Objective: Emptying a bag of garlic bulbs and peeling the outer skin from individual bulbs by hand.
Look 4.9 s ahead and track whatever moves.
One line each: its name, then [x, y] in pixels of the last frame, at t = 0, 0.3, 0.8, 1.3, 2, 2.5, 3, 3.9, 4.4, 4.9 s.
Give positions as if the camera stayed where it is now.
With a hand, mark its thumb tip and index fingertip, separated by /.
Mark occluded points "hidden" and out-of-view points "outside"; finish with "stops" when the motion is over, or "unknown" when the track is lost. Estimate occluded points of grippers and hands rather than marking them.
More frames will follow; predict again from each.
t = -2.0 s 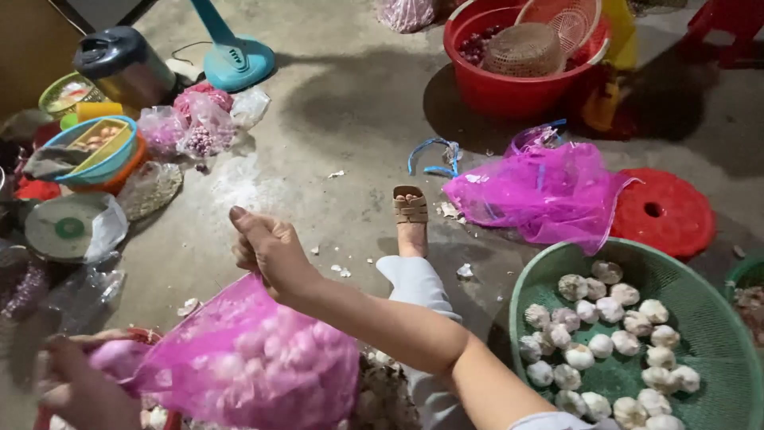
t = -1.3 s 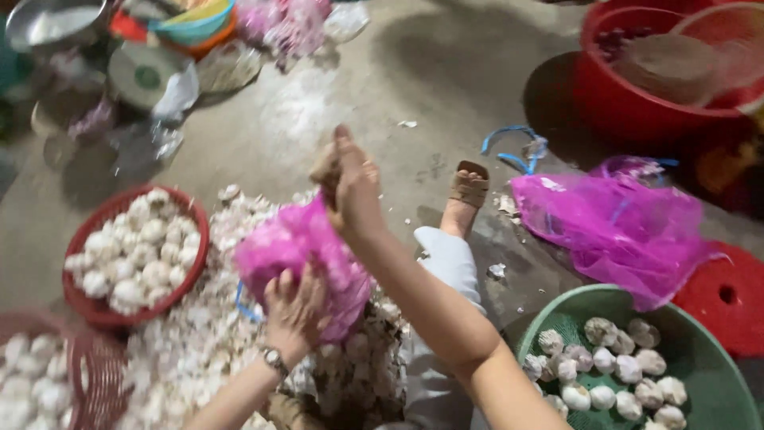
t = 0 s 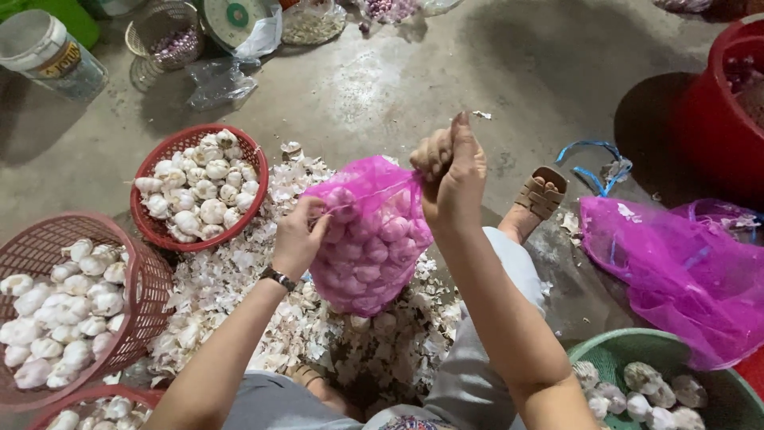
pink mesh bag: [368, 236] [364, 234] [356, 228] [342, 228] [346, 175] [342, 183] [338, 192] [450, 156] [720, 267] [720, 267]
left hand: [329, 217]/[325, 204] [327, 203]/[330, 202] [204, 164]/[197, 165] [320, 207]/[317, 201] [236, 161]/[258, 176] [236, 177]/[264, 178] [204, 168]/[223, 180] [397, 201]/[415, 183] [311, 212]/[306, 197] [315, 181]/[311, 174]
right hand: [469, 113]/[453, 162] [453, 117]/[440, 164] [400, 227]/[409, 128] [389, 179]/[384, 193] [433, 141]/[422, 173] [432, 163]/[428, 192] [445, 161]/[436, 181] [458, 180]/[478, 148] [629, 232]/[628, 230] [559, 173]/[577, 151]

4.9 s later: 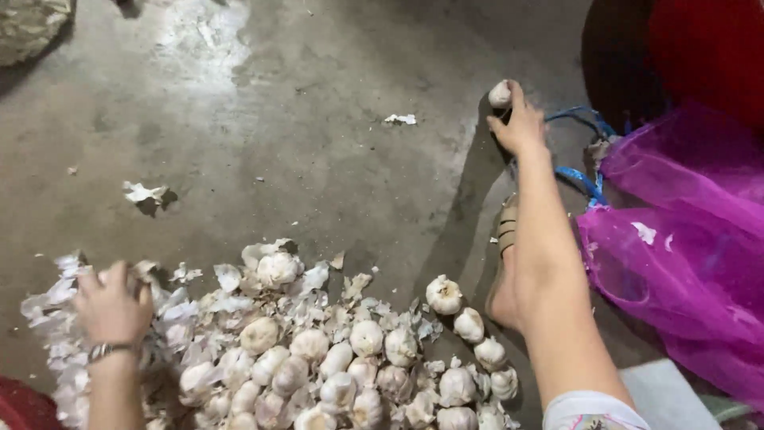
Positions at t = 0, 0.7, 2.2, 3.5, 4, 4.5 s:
garlic bulb: [501, 94] [469, 114] outside outside outside outside
left hand: [145, 283]/[132, 274] [186, 420]/[180, 390] outside outside outside outside
right hand: [493, 122]/[511, 82] [458, 125]/[475, 100] outside outside outside outside

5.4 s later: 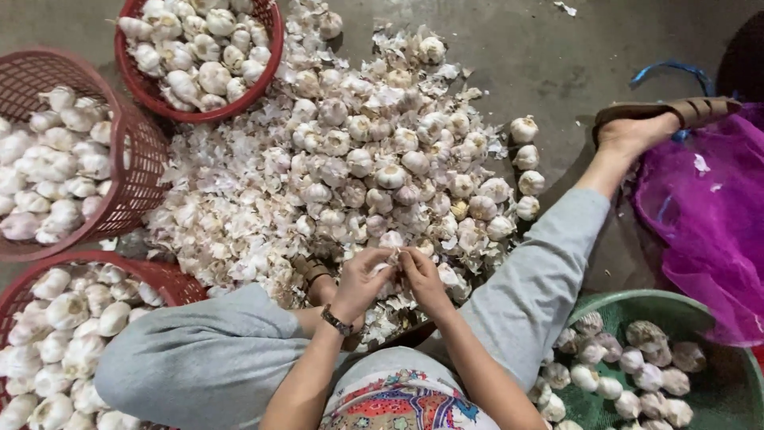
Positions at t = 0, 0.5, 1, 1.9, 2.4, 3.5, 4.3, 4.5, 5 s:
garlic bulb: [389, 260] [389, 258] [392, 252] [379, 266] [377, 270] [281, 265] [306, 244] [312, 243] [191, 19]
left hand: [395, 269]/[396, 253] [389, 260]/[389, 251] [379, 251]/[381, 249] [384, 272]/[383, 255] [379, 277]/[380, 262] [273, 245]/[274, 237] [289, 231]/[295, 220] [297, 225]/[302, 223] [387, 158]/[382, 143]
right hand: [403, 253]/[390, 252] [405, 246]/[391, 260] [414, 243]/[394, 244] [394, 267]/[384, 243] [389, 267]/[384, 251] [402, 263]/[399, 257] [288, 188]/[280, 141] [348, 261]/[345, 255] [450, 251]/[444, 247]

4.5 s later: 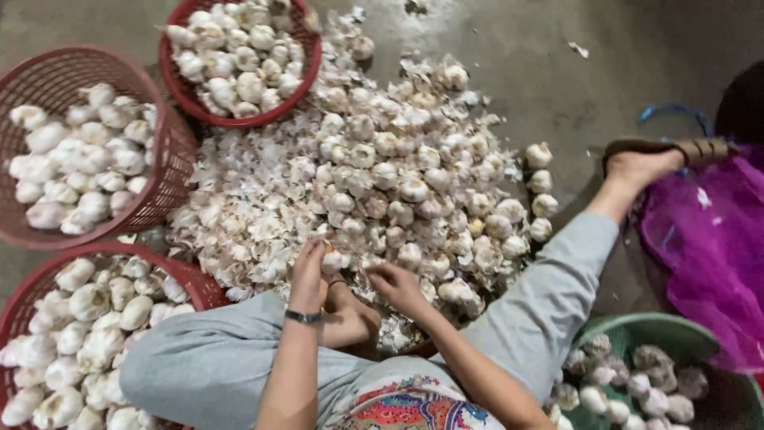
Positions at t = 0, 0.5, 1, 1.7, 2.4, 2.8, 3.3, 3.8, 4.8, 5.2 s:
garlic bulb: [334, 259] [247, 44] hidden hidden hidden hidden hidden hidden hidden hidden
garlic bulb: hidden hidden [442, 237] [439, 282] [423, 272] [434, 282] [423, 283] [410, 273] hidden hidden
garlic bulb: hidden hidden hidden hidden hidden hidden hidden hidden [407, 217] [446, 273]
left hand: [321, 241]/[326, 239] [411, 184]/[407, 169] [435, 229]/[444, 215] [449, 299]/[448, 261] [418, 273]/[423, 252] [437, 299]/[433, 265] [424, 285]/[428, 264] [419, 268]/[413, 260] [413, 214]/[397, 215] [423, 249]/[423, 268]
right hand: [368, 280]/[365, 274] [465, 278]/[459, 274] [471, 257]/[452, 251] [451, 263]/[442, 267] [440, 267]/[439, 267] [449, 293]/[454, 263] [421, 299]/[432, 276] [446, 286]/[444, 273] [453, 273]/[453, 259] [437, 275]/[428, 254]

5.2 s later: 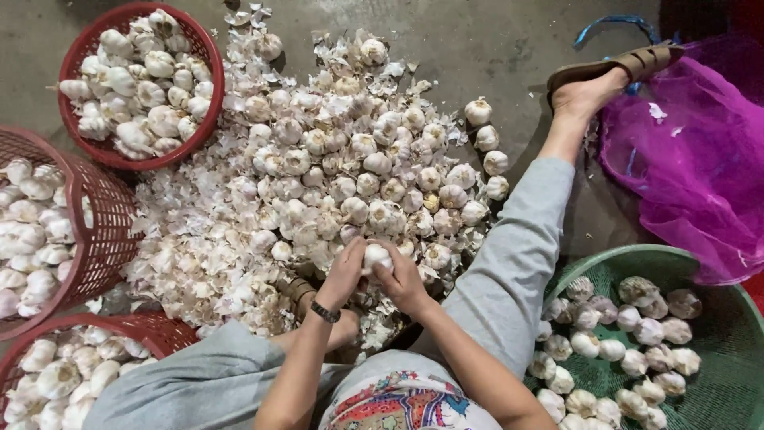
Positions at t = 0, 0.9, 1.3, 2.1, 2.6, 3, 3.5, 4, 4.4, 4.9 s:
garlic bulb: [376, 258] [579, 294] [611, 272] stops
garlic bulb: hidden [404, 248] [436, 235] [406, 259] [294, 222] outside hidden hidden hidden hidden
garlic bulb: hidden hidden hidden hidden hidden [462, 209] [405, 259] [396, 274] [395, 270] [384, 273]
left hand: [362, 236]/[369, 255] [409, 269]/[412, 252] [433, 246]/[435, 226] [412, 279]/[407, 244] [313, 229]/[304, 217] [144, 244]/[141, 237] [411, 269]/[402, 234] [405, 289]/[398, 251] [378, 258]/[384, 257] [372, 257]/[375, 259]
right hand: [374, 261]/[366, 240] [563, 277]/[543, 251] [459, 239]/[453, 235] [417, 244]/[405, 241] [452, 223]/[458, 214] [451, 220]/[467, 203] [409, 237]/[409, 236] [408, 244]/[403, 259] [405, 249]/[398, 258] [393, 263]/[381, 254]

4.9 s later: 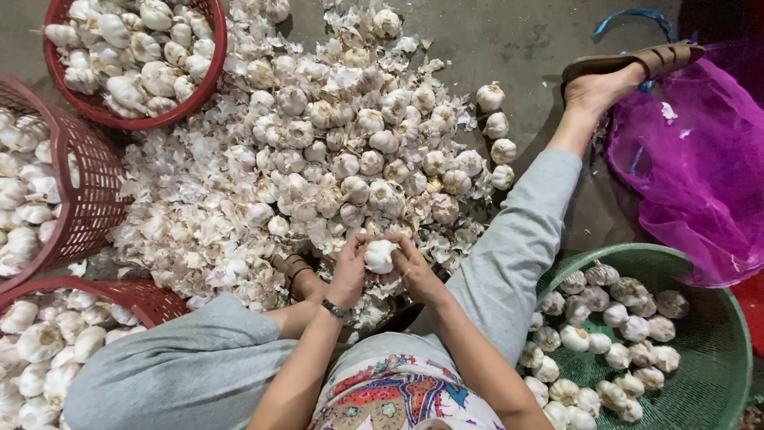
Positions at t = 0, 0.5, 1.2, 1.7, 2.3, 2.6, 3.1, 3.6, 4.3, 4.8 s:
garlic bulb: hidden hidden [423, 219] [396, 257] outside hidden hidden hidden hidden hidden
garlic bulb: [383, 193] [383, 193] [383, 193] [383, 193] [378, 192] [382, 195] [379, 244] [374, 235] [374, 246] [328, 232]
left hand: [369, 239]/[372, 241] [394, 266]/[385, 236] [377, 240]/[371, 219] [418, 274]/[399, 226] [113, 217]/[129, 187] [331, 234]/[331, 220] [396, 260]/[386, 221] [376, 240]/[375, 241] [358, 228]/[377, 239] [329, 219]/[325, 231]
right hand: [391, 247]/[379, 237] [385, 239]/[382, 240] [424, 204]/[420, 207] [398, 232]/[393, 249] [380, 212]/[374, 186] [371, 203]/[378, 193] [396, 215]/[391, 239] [382, 232]/[392, 229] [392, 229]/[388, 234] [370, 252]/[376, 244]

